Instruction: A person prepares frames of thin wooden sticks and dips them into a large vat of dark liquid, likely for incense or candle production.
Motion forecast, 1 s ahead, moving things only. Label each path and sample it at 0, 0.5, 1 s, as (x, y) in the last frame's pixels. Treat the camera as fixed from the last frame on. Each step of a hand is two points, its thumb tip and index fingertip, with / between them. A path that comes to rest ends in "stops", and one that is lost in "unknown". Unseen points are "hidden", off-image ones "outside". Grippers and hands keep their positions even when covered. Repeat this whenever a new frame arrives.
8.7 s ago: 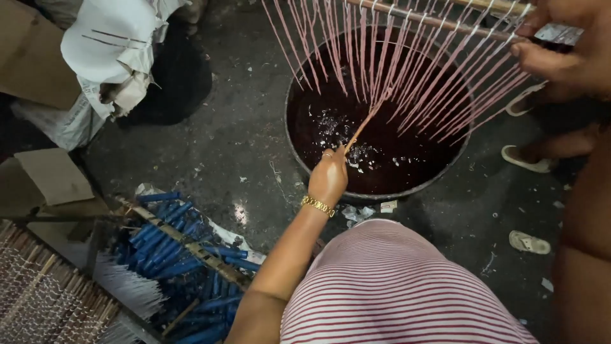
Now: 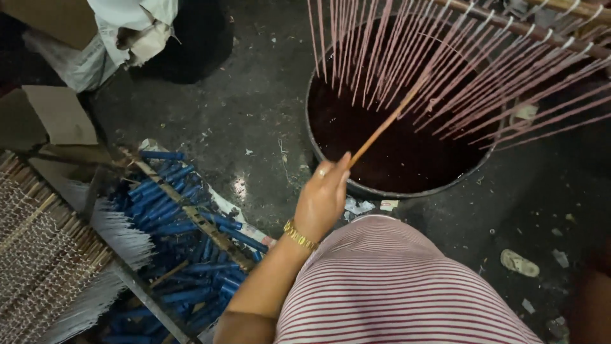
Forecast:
wax-coated wooden stick: (382, 129) (378, 136) (408, 129)
left hand: (345, 175)/(348, 157) (350, 169)/(349, 158) (364, 177)/(367, 155)

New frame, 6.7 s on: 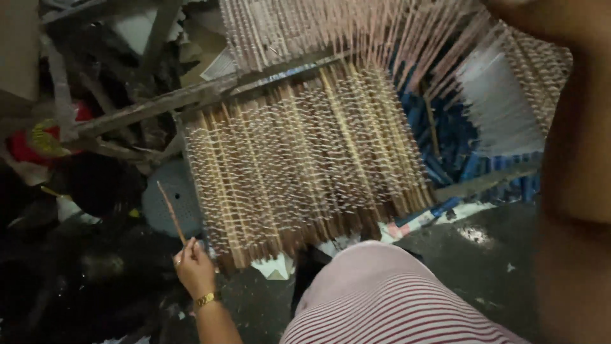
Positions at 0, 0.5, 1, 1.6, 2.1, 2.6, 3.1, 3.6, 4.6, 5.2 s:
wax-coated wooden stick: (174, 217) hidden hidden hidden hidden (194, 208) (190, 207) (181, 208) (157, 212) (244, 188)
bunch of rods with pink wicks: hidden hidden (203, 28) (197, 40) (208, 43) (216, 45) (225, 50) (225, 57) stops
left hand: (197, 245)/(194, 239) (201, 198)/(207, 207) (216, 197)/(218, 202) (204, 198)/(212, 201) (205, 198)/(214, 203) (205, 198)/(213, 203) (203, 197)/(211, 200) (207, 198)/(214, 200) (178, 237)/(179, 231) (264, 210)/(265, 197)

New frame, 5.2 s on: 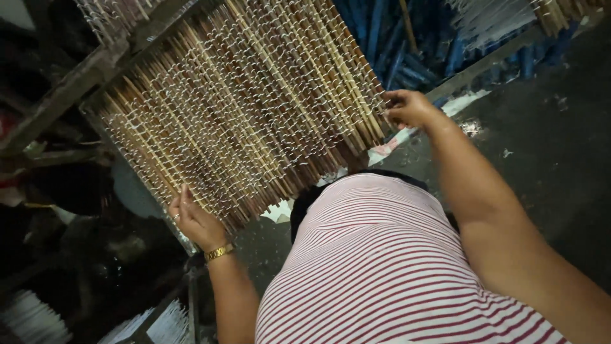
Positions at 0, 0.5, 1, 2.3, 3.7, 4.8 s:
wax-coated wooden stick: (156, 184) (154, 187) (157, 189) (138, 174) outside outside
bunch of rods with white wicks: (357, 62) (370, 57) (367, 53) (365, 26) outside outside
left hand: (187, 200)/(188, 183) (184, 210)/(184, 192) (188, 210)/(188, 192) (167, 200)/(172, 180) (428, 338)/outside outside
right hand: (384, 115)/(383, 97) (407, 96)/(407, 79) (392, 106)/(386, 98) (401, 79)/(410, 77) outside outside

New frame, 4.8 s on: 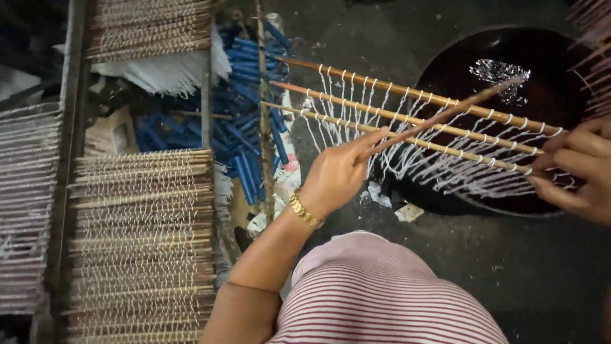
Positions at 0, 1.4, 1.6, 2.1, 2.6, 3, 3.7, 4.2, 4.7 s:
wax-coated wooden stick: (439, 118) (456, 117) (471, 135) (486, 128) (504, 148) (519, 166) (510, 186) (509, 207) (496, 181)
bunch of rods with white wicks: (415, 126) (421, 148) (414, 149) (399, 153) (393, 156) (392, 157) (392, 152) (399, 144) (403, 136)
left hand: (365, 156)/(384, 129) (370, 154)/(390, 122) (377, 160)/(402, 134) (390, 158)/(409, 126) (394, 167)/(423, 136) (404, 178)/(437, 149) (400, 188)/(433, 171) (401, 199)/(434, 184) (395, 183)/(430, 162)
right hand: (529, 176)/(536, 169) (514, 213)/(521, 211) (508, 212)/(517, 211) (491, 219)/(500, 217) (475, 222)/(485, 218) (472, 227)/(481, 224) (467, 229)/(476, 226) (473, 226)/(480, 218) (477, 218)/(488, 217)

